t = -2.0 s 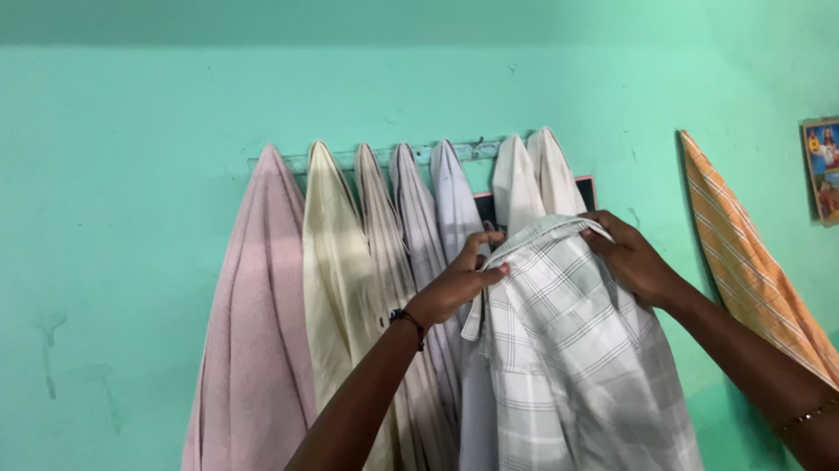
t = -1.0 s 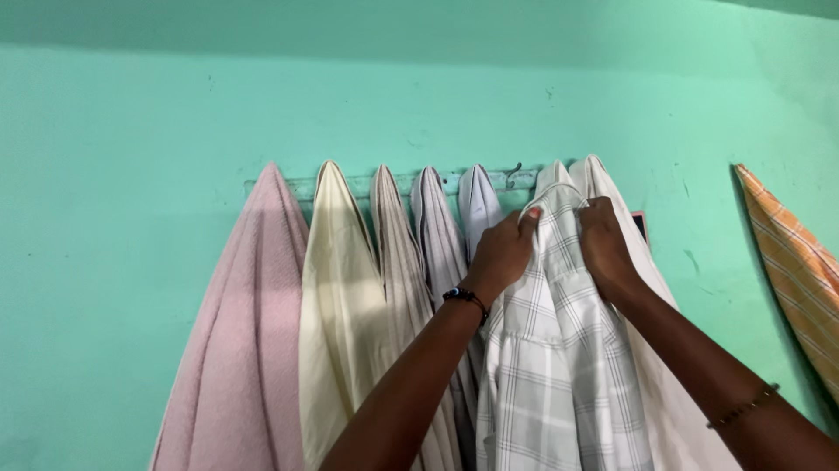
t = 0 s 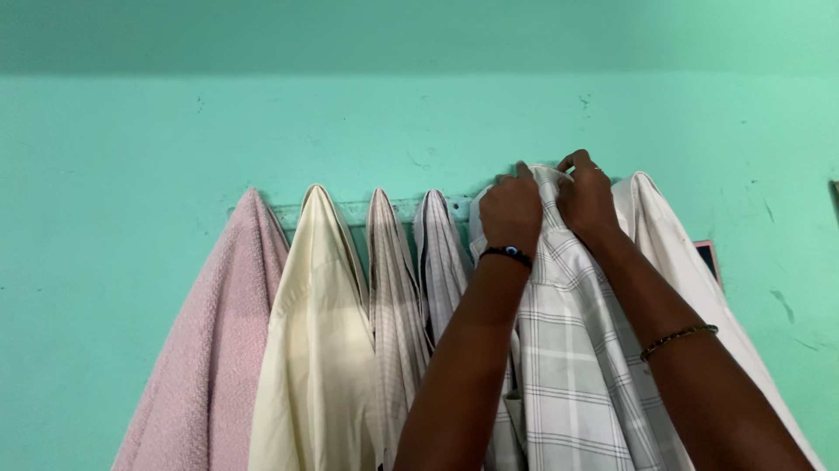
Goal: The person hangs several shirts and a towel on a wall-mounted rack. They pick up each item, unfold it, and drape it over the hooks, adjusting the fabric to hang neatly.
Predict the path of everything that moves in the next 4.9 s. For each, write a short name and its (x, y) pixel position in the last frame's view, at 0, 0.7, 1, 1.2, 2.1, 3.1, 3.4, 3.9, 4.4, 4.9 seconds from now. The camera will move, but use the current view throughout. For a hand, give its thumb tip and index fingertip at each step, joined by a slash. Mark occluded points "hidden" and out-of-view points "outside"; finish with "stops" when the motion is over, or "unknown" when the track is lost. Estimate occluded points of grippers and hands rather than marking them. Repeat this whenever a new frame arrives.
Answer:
grey and white plaid shirt: (577, 347) (590, 388) (596, 422) (596, 434) (621, 468) outside outside outside outside outside
left hand: (522, 184)/(516, 163) (547, 253)/(533, 211) (547, 293)/(527, 257) (553, 320)/(533, 303) (561, 388)/(525, 366) outside/(572, 449) outside outside outside outside
right hand: (566, 182)/(568, 168) (556, 235)/(559, 220) (548, 277)/(550, 258) (551, 307)/(551, 286) (629, 379)/(641, 347) outside/(644, 451) outside/(644, 463) outside/(644, 467) outside/(660, 458) outside

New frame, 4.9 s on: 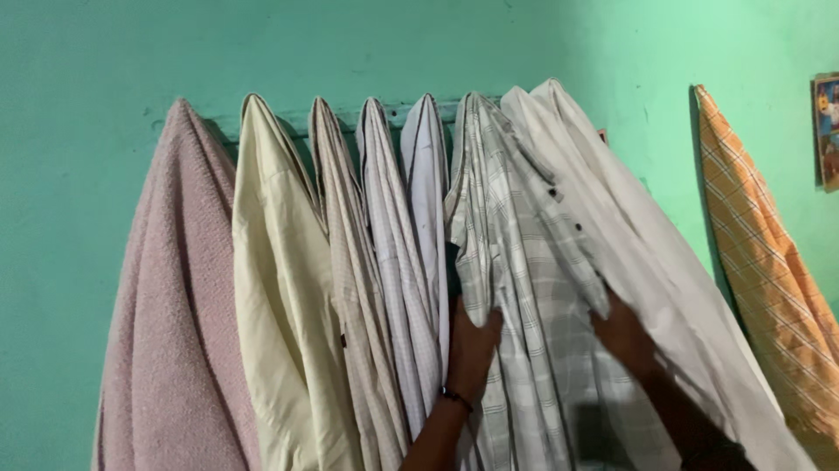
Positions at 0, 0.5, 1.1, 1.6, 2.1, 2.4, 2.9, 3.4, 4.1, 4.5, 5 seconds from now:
grey and white plaid shirt: (537, 290) (536, 298) (522, 285) (493, 297) (495, 303) (504, 311) (431, 210) stops
left hand: (497, 310)/(458, 289) (535, 332)/(503, 297) (475, 355)/(468, 338) (487, 407)/(476, 384) (503, 446)/(485, 431) (505, 413)/(487, 407) (320, 208)/(315, 141) (166, 180)/(100, 100) (196, 197)/(144, 126) (195, 194)/(142, 124) (165, 164)/(139, 125)
right hand: (589, 317)/(601, 286) (544, 355)/(550, 322) (583, 324)/(599, 296) (526, 380)/(534, 345) (532, 422)/(542, 368) (537, 427)/(554, 395) (379, 293)/(400, 214) (137, 178)/(131, 103) (49, 125)/(67, 41) (54, 117)/(77, 39) (140, 89)/(159, 33)

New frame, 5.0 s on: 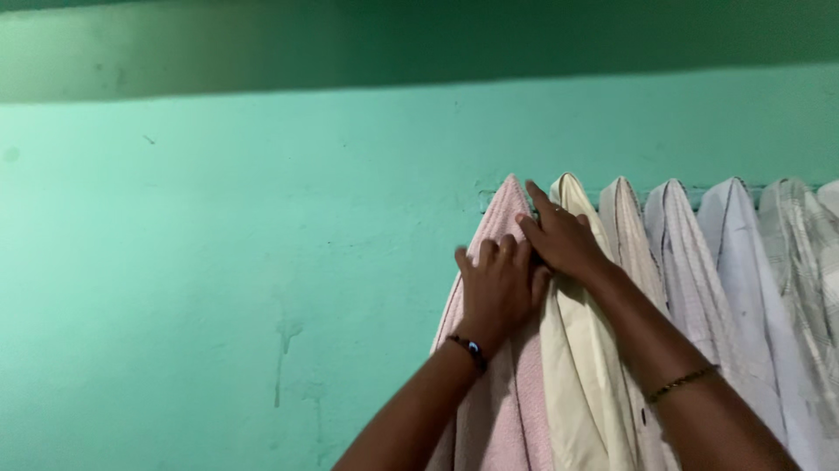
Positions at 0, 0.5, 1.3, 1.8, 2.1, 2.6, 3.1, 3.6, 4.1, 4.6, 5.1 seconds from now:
left hand: (541, 272)/(525, 244) (530, 213)/(513, 185) (520, 220)/(502, 184) (516, 223)/(501, 186) stops
right hand: (522, 220)/(534, 184) (522, 248)/(518, 230) (522, 247)/(525, 242) (521, 247)/(522, 236) (523, 247)/(527, 239) (524, 249)/(526, 239) (525, 249)/(527, 244) (528, 252)/(528, 239) (529, 254)/(529, 247) (529, 255)/(529, 247) (531, 263)/(528, 245)

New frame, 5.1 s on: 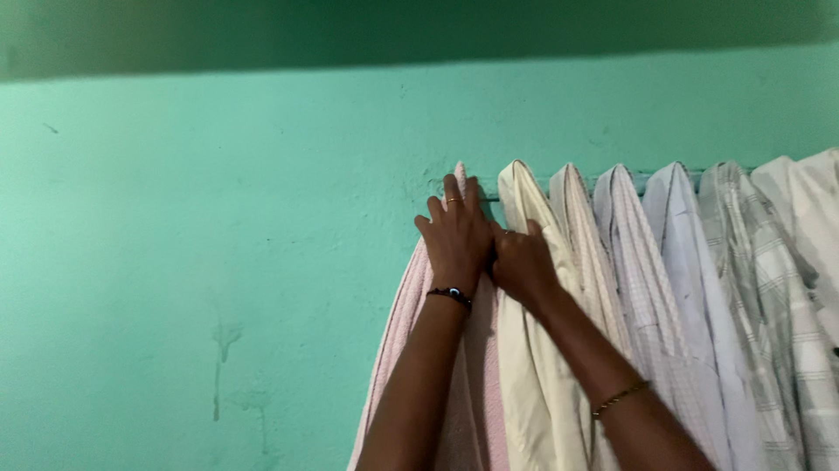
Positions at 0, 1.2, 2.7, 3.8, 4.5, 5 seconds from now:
pale yellow shirt: (535, 347) (559, 324) (533, 332) (540, 328) (552, 346) (549, 356)
beige checked shirt: (603, 307) (603, 307) (603, 307) (581, 317) (635, 328) (659, 307)
left hand: (481, 219)/(468, 181) (497, 221)/(480, 193) (520, 187)/(504, 148) (531, 198)/(513, 175) (546, 258)/(534, 196) (540, 269)/(540, 217)
right hand: (496, 253)/(492, 236) (518, 228)/(541, 165) (544, 228)/(540, 198) (550, 217)/(547, 177) (618, 276)/(578, 227) (633, 315)/(577, 252)

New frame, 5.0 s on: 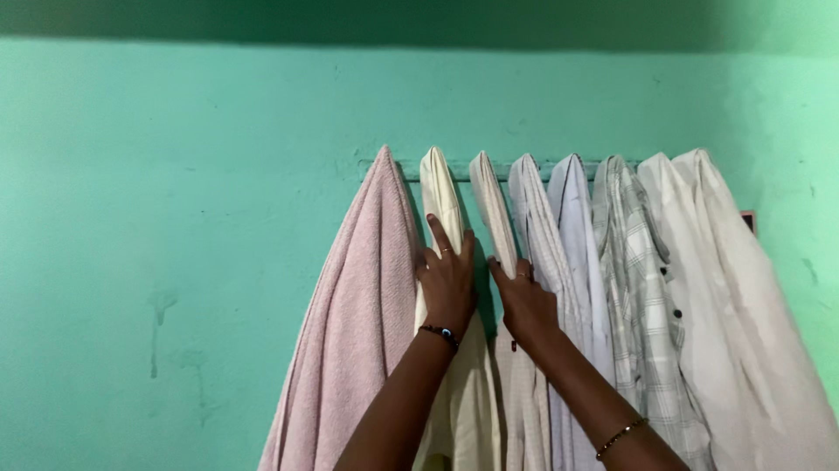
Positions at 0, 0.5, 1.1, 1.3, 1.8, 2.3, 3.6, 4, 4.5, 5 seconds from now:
pink towel: (357, 314) (357, 314) (357, 314) (357, 314) (357, 314) (372, 323) (397, 315) (397, 315) (397, 315) (407, 299)
pale yellow shirt: (465, 334) (478, 338) (510, 339) (522, 336) (513, 339) (553, 333) (463, 272) stops
beige checked shirt: (522, 334) (539, 339) (561, 334) (571, 339) (504, 266) stops
left hand: (462, 267)/(463, 227) (472, 298)/(482, 247) (522, 334)/(521, 275) (528, 289)/(490, 246) (525, 394)/(507, 374) (449, 416)/(427, 391) (390, 298)/(379, 255) (390, 299)/(379, 254) (392, 301)/(382, 258) (396, 295)/(374, 252)
right hand: (524, 303)/(490, 255) (544, 318)/(512, 266) (549, 352)/(537, 305) (543, 315)/(533, 293) (454, 330)/(442, 298) (524, 360)/(526, 315) (387, 273)/(369, 230) (384, 277)/(371, 233) (388, 289)/(375, 234) (392, 209)/(440, 176)

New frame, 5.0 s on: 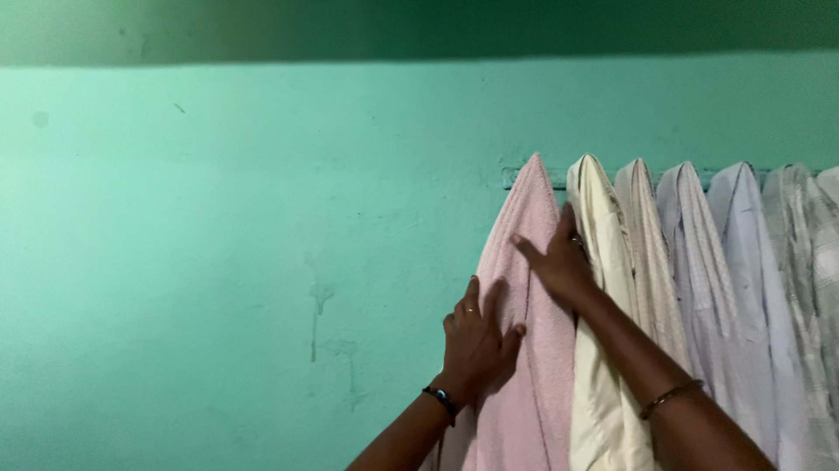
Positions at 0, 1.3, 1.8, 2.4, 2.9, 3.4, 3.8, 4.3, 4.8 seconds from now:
pink towel: (527, 334) (512, 307) (506, 306) (508, 298) (509, 279) (509, 263) (516, 262) stops
left hand: (515, 328)/(493, 280) (503, 239)/(513, 220) (509, 191)/(502, 193) (488, 155)/(497, 165) (494, 130)/(492, 137) (508, 115)/(511, 131) (505, 120)/(508, 128) (513, 132)/(504, 135) (505, 132)/(504, 130)
right hand: (513, 235)/(569, 198) (531, 188)/(543, 171) (519, 211)/(524, 207) (528, 173)/(511, 187) (525, 163)/(525, 164) (541, 130)/(533, 148) (539, 128)/(546, 144) (539, 165)/(546, 169) (545, 169)/(550, 174)

